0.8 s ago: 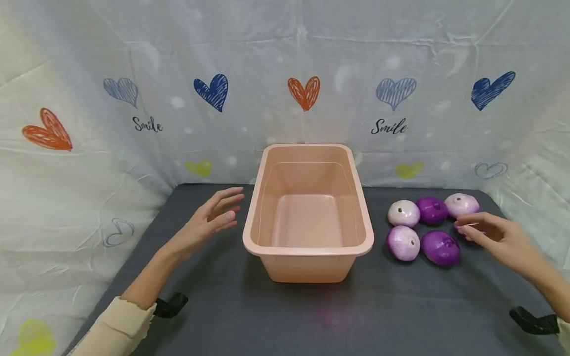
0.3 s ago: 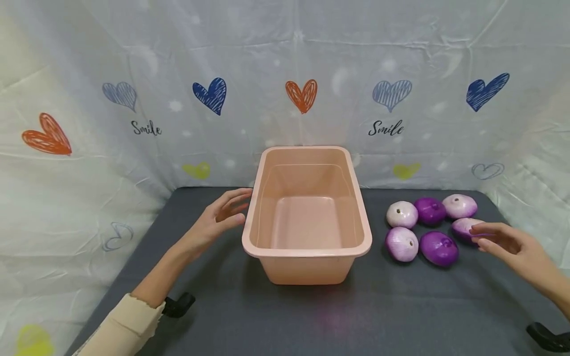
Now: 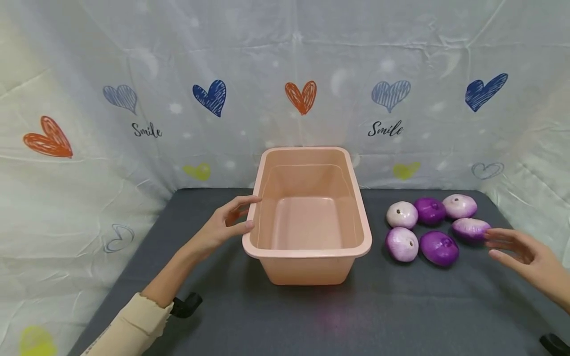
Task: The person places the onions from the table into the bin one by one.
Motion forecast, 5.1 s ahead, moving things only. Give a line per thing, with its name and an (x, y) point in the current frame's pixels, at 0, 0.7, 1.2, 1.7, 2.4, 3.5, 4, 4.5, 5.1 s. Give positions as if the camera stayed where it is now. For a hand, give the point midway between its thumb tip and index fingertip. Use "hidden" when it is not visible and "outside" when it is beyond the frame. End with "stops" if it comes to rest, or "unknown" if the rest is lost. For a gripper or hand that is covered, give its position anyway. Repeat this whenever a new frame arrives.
purple and white onion: (471, 229) (471, 229) (471, 229) (476, 228) (472, 210) (399, 182) (362, 177) (285, 243) (285, 243)
right hand: (463, 239) (462, 230) (449, 227) (453, 226) (452, 208) (384, 182) (348, 175) (327, 179) (364, 184)

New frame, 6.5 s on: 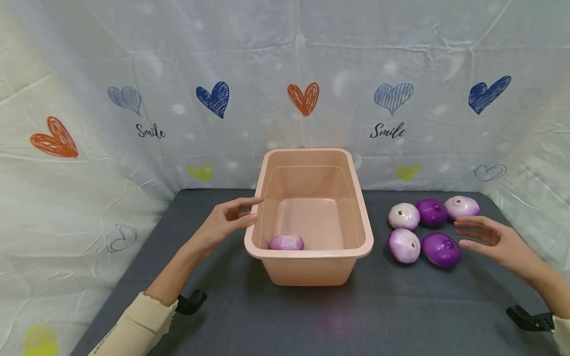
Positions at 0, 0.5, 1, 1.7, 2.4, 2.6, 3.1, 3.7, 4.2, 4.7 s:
purple and white onion: (441, 250) (441, 250) (441, 249) (444, 247) (447, 225) (438, 221) (423, 210) (404, 195) (378, 181) (348, 183)
right hand: (435, 229) (430, 241) (418, 243) (421, 240) (427, 218) (420, 215) (405, 203) (386, 187) (361, 175) (332, 176)

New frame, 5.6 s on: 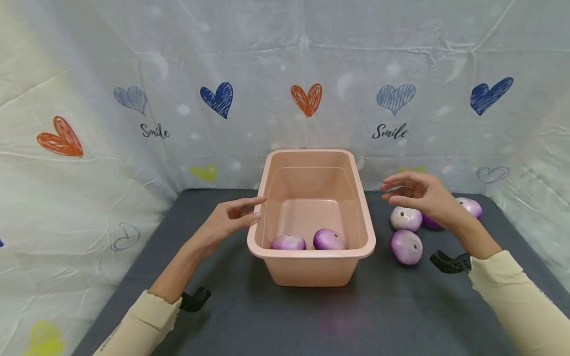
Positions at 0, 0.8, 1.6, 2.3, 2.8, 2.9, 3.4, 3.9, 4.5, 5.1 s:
purple and white onion: (406, 247) (406, 247) (406, 247) (405, 247) (413, 237) (416, 233) (416, 214) (412, 205) (399, 192) (377, 181)
right hand: (367, 192) (397, 219) (393, 242) (383, 242) (394, 233) (397, 228) (400, 211) (395, 201) (382, 188) (362, 179)

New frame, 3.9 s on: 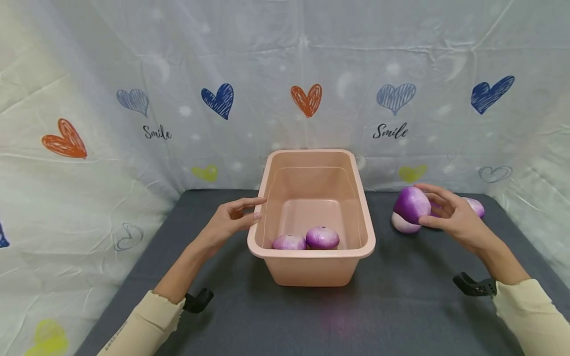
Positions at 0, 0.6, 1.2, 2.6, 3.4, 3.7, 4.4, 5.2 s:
purple and white onion: (412, 205) (400, 192) (377, 180) (317, 247) stops
right hand: (395, 201) (383, 188) (362, 179) (342, 187) (391, 205) (403, 210) (435, 219) (456, 211)

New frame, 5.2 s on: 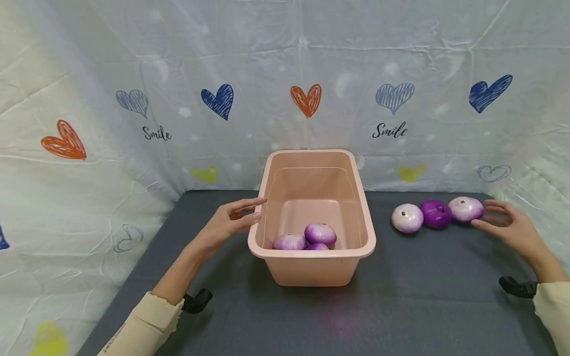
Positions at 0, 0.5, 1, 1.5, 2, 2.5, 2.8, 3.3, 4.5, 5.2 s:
purple and white onion: (466, 209) (466, 209) (469, 206) (470, 205) (474, 205) (463, 199) (450, 197) (425, 194) (365, 174) (334, 234)
right hand: (455, 210) (455, 205) (447, 205) (447, 204) (451, 205) (444, 199) (431, 197) (408, 195) (351, 175) (335, 179)

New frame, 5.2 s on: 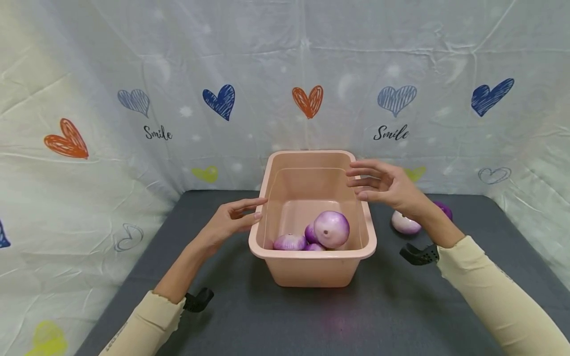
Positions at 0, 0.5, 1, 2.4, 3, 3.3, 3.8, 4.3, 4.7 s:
purple onion: (444, 212) (444, 212) (444, 212) (444, 212) (437, 214) (437, 215) (445, 211) (457, 212) (455, 214)
right hand: (336, 181) (363, 187) (387, 197) (429, 209) (410, 210) (411, 211) (424, 206) (434, 208) (430, 208)

